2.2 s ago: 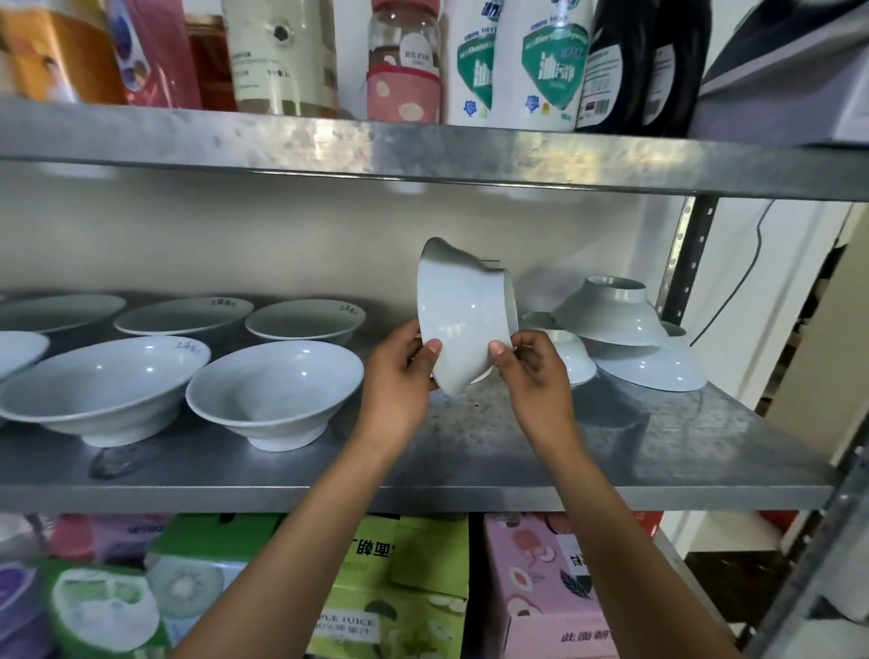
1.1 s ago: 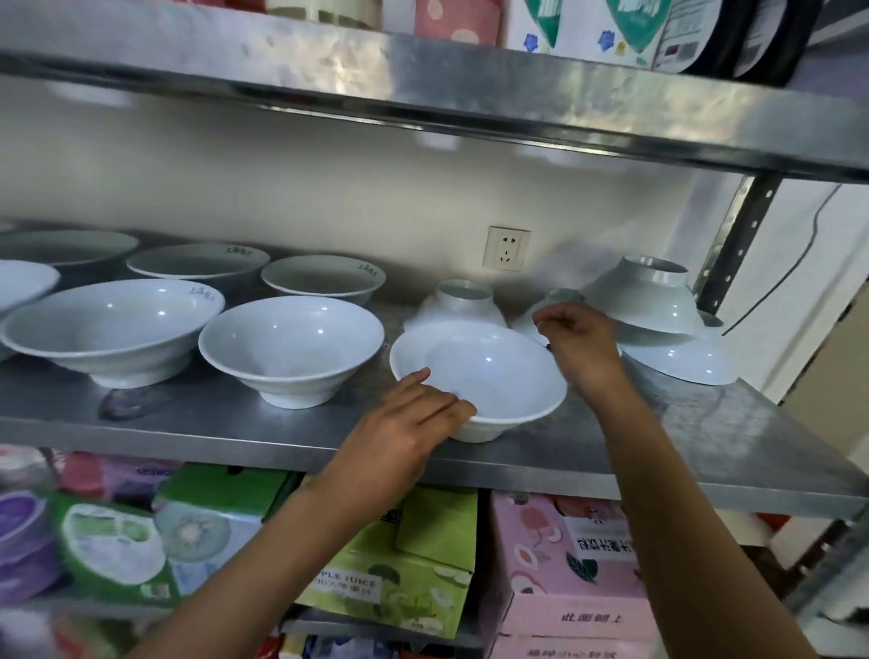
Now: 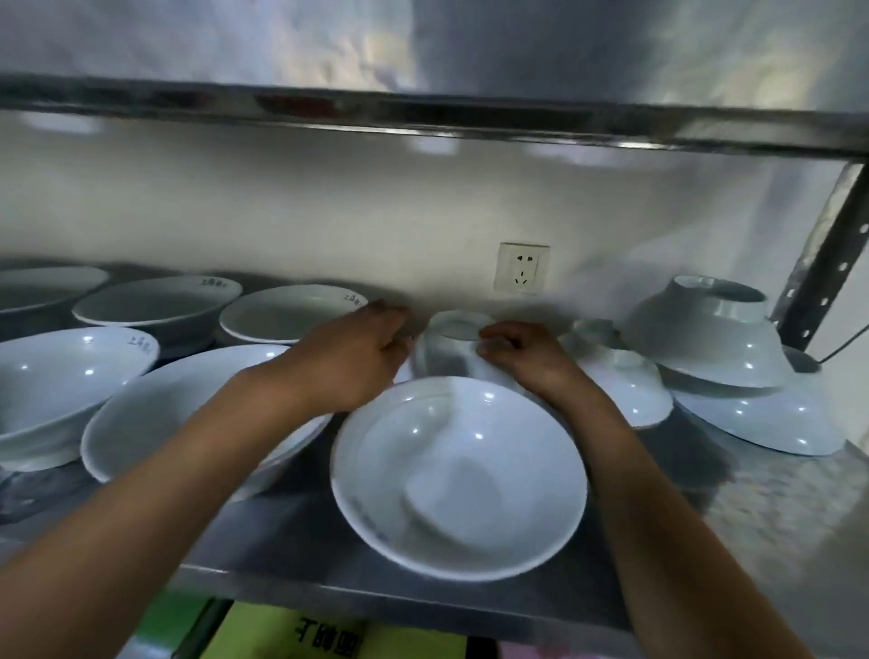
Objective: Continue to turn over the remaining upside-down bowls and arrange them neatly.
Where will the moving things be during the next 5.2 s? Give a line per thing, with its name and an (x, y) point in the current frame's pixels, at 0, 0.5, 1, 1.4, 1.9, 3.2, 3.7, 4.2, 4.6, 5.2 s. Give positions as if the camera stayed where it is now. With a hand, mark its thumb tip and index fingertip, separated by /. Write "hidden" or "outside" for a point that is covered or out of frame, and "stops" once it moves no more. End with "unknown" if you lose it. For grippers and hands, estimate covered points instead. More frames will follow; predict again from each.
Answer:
white ceramic bowl: (455, 351) (460, 349) (477, 296) (476, 263) (475, 311) (487, 343) (504, 366) stops
white ceramic bowl with lettering: (710, 333) (710, 333) (710, 333) (710, 333) (710, 333) (710, 333) (695, 331) (719, 337) (816, 381) (830, 407)
left hand: (409, 335)/(416, 309) (405, 325)/(397, 342) (433, 301)/(423, 305) (424, 271)/(422, 258) (415, 329)/(456, 305) (479, 331)/(476, 334) (667, 344)/(667, 272) (776, 418)/(785, 351) (797, 425)/(762, 379) (853, 458)/outside
right hand: (477, 350)/(476, 337) (484, 352)/(486, 339) (502, 305)/(509, 293) (496, 303)/(504, 299) (539, 333)/(520, 335) (575, 328)/(556, 314) (705, 320)/(731, 293) (755, 323)/(769, 312) outside (820, 495)/(851, 438)

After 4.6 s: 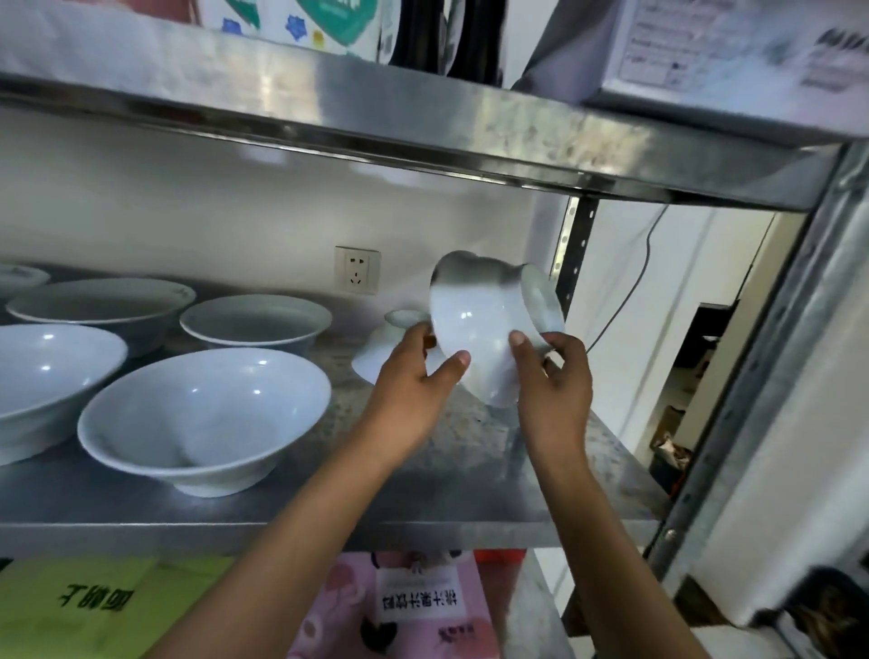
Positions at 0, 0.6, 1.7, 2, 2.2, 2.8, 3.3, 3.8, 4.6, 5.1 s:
white ceramic bowl with lettering: (492, 326) (503, 345) (437, 409) (436, 417) stops
white ceramic bowl: (391, 344) (391, 344) (391, 344) (391, 344) (391, 344) (406, 334) (407, 334) (423, 301) (437, 250) (469, 272)
left hand: (464, 351)/(454, 324) (477, 364)/(491, 331) (395, 485)/(457, 440) (417, 440)/(459, 417) (382, 337)/(409, 334) (365, 314)/(387, 313) (360, 316)/(373, 315) (359, 299)/(367, 306) (400, 272)/(389, 253) (398, 288)/(428, 267)
right hand: (523, 333)/(537, 332) (492, 405)/(524, 369) (517, 341)/(509, 326) (487, 318)/(480, 317) (466, 317)/(461, 309) (423, 348)/(428, 335) (423, 349)/(426, 328) (437, 310)/(449, 303) (445, 286)/(457, 293) (498, 334)/(490, 336)

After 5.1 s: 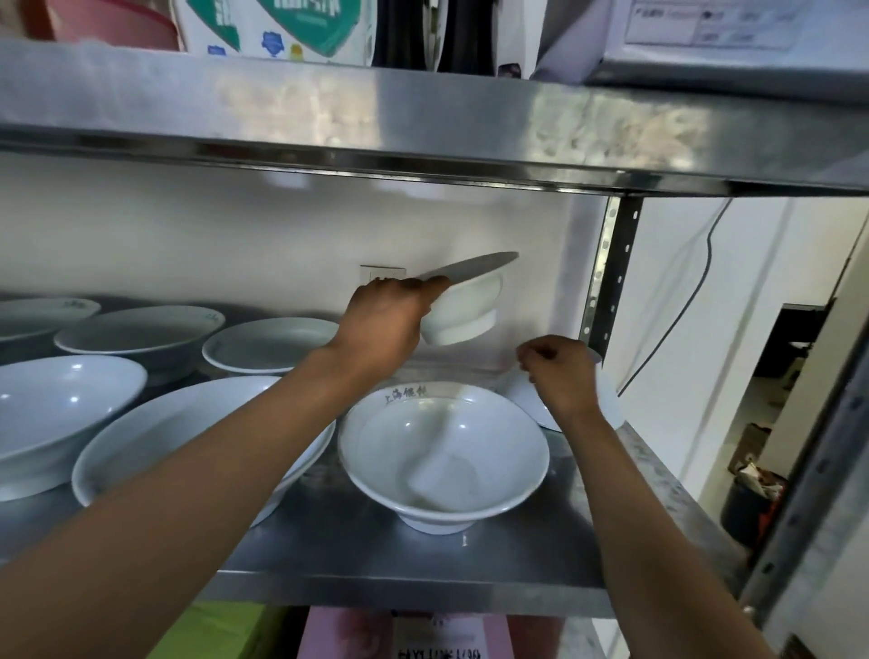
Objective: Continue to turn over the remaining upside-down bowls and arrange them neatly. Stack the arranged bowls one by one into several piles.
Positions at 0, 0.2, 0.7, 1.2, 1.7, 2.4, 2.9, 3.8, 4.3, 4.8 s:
white ceramic bowl: (459, 296) (439, 321) (444, 352) (444, 350) (416, 359) stops
white ceramic bowl: (557, 394) (557, 394) (557, 394) (574, 387) (575, 389) (602, 312) (606, 291) (611, 387) (603, 395) (588, 394)
left hand: (408, 309)/(439, 285) (404, 329)/(433, 304) (405, 353)/(424, 347) (413, 375)/(419, 376) (421, 338)/(430, 331) (547, 334)/(521, 302) (550, 323)/(541, 301) (548, 370)/(566, 377) (559, 398)/(568, 382) (513, 421)/(498, 382)
right hand: (524, 354)/(515, 357) (593, 336)/(580, 334) (574, 367)/(568, 354) (576, 372)/(572, 354) (572, 375)/(572, 363) (605, 328)/(606, 335) (587, 328)/(579, 331) (659, 372)/(651, 365) (636, 372)/(644, 366) (598, 421)/(621, 394)

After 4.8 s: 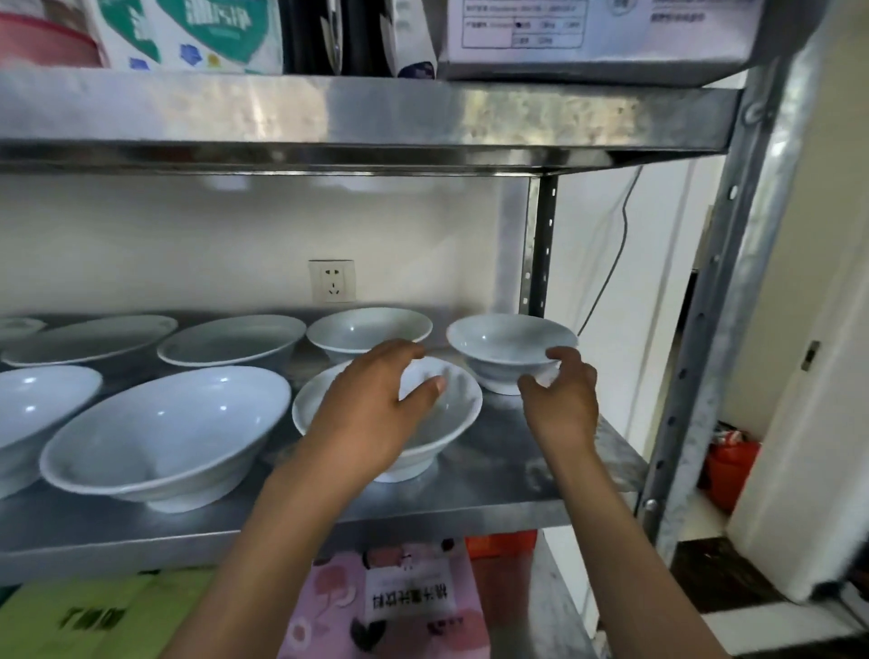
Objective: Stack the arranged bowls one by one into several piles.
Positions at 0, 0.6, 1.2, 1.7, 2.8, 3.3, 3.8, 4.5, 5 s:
white ceramic bowl: (168, 435) (168, 435) (168, 435) (168, 435) (168, 435) (168, 435) (168, 435) (187, 441) (183, 440)
white ceramic bowl with lettering: (401, 414) (401, 414) (401, 414) (401, 414) (401, 414) (401, 414) (399, 418) (375, 269) (377, 309)
white ceramic bowl: (511, 349) (513, 354) (425, 291) (372, 320) (372, 339) stops
left hand: (442, 374)/(431, 346) (410, 460)/(381, 411) (355, 470)/(326, 428) (302, 476)/(291, 435) (247, 465)/(243, 431) (191, 491)/(184, 468) (167, 488)/(96, 456) (175, 488)/(117, 465) (172, 492)/(117, 486)
right hand: (530, 376)/(549, 352) (516, 373)/(536, 368) (431, 307)/(462, 301) (380, 324)/(408, 312) (372, 404)/(369, 413) (370, 468)/(397, 436) (408, 455)/(424, 423) (387, 309)/(406, 290) (384, 332)/(400, 316)

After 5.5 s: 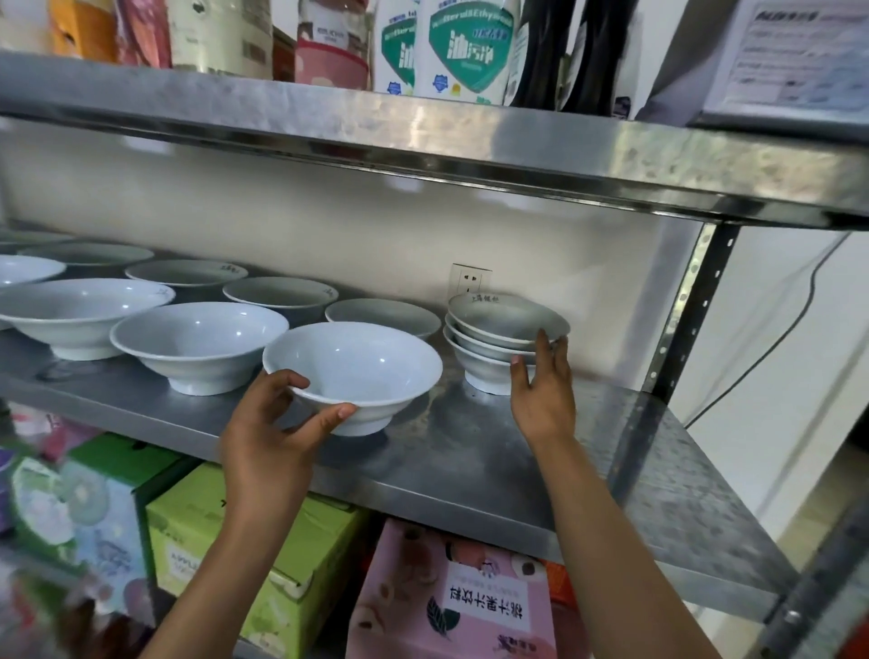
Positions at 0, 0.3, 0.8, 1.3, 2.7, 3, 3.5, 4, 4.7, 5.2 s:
white ceramic bowl: (353, 374) (414, 318) (500, 272) (520, 294) (518, 312) stops
white ceramic bowl: (200, 344) (200, 344) (200, 344) (200, 344) (200, 344) (200, 344) (199, 336) (210, 346) (351, 268) (368, 300)
left hand: (352, 410)/(314, 389) (407, 340)/(372, 327) (498, 279)/(464, 270) (522, 286)/(487, 279) (226, 305)/(210, 251) (87, 319)/(83, 279) (60, 334)/(28, 300) (94, 364)/(82, 327) (236, 322)/(233, 293) (274, 303)/(249, 287)
right hand: (519, 356)/(543, 330) (524, 373)/(554, 340) (531, 381)/(531, 370) (526, 376)/(523, 380) (296, 332)/(287, 314) (228, 339)/(242, 317) (161, 352)/(191, 341) (192, 349)/(207, 340) (340, 282)/(349, 272) (354, 308)/(371, 299)

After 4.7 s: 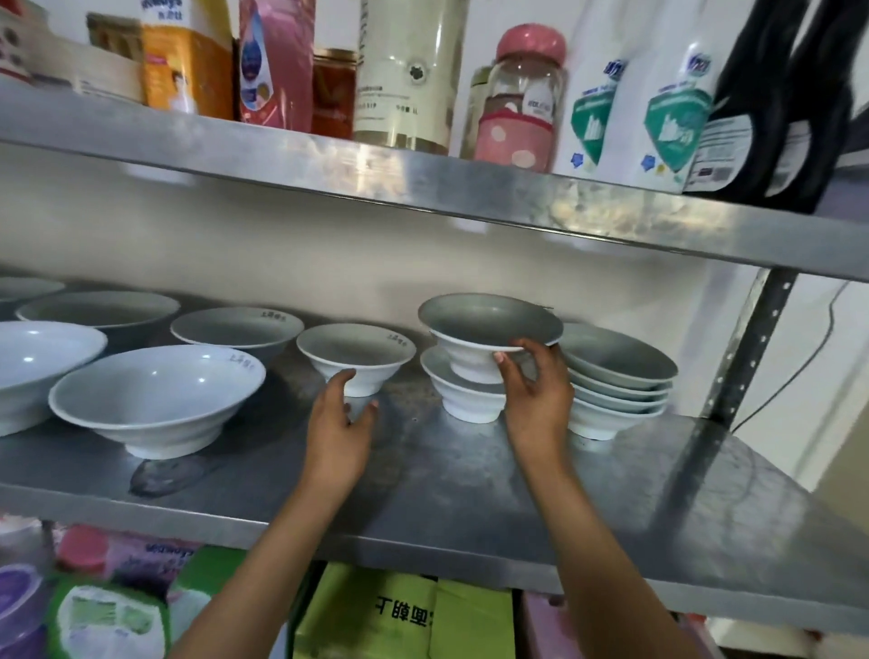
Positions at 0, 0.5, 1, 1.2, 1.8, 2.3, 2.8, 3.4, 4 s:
white ceramic bowl: (489, 333) (479, 357) (475, 360) (474, 360) (474, 379) stops
white ceramic bowl with lettering: (356, 355) (355, 350) (358, 351) (358, 354) (383, 286) (481, 327) (495, 346) (444, 364) (444, 364)
white ceramic bowl with lettering: (159, 397) (159, 397) (159, 397) (159, 397) (159, 397) (159, 397) (159, 397) (159, 397) (192, 400)
left hand: (372, 401)/(357, 367) (378, 368)/(338, 349) (372, 368)/(346, 361) (370, 360)/(344, 356) (388, 318)/(366, 306) (472, 331)/(447, 326) (465, 375)/(454, 354) (250, 391)/(255, 350) (103, 449)/(120, 408)
right hand: (503, 354)/(510, 343) (484, 371)/(495, 360) (482, 387)/(492, 379) (483, 386)/(493, 379) (501, 404)/(503, 394) (504, 409)/(506, 404) (495, 415)/(496, 411) (288, 425)/(292, 404) (194, 431)/(213, 412)

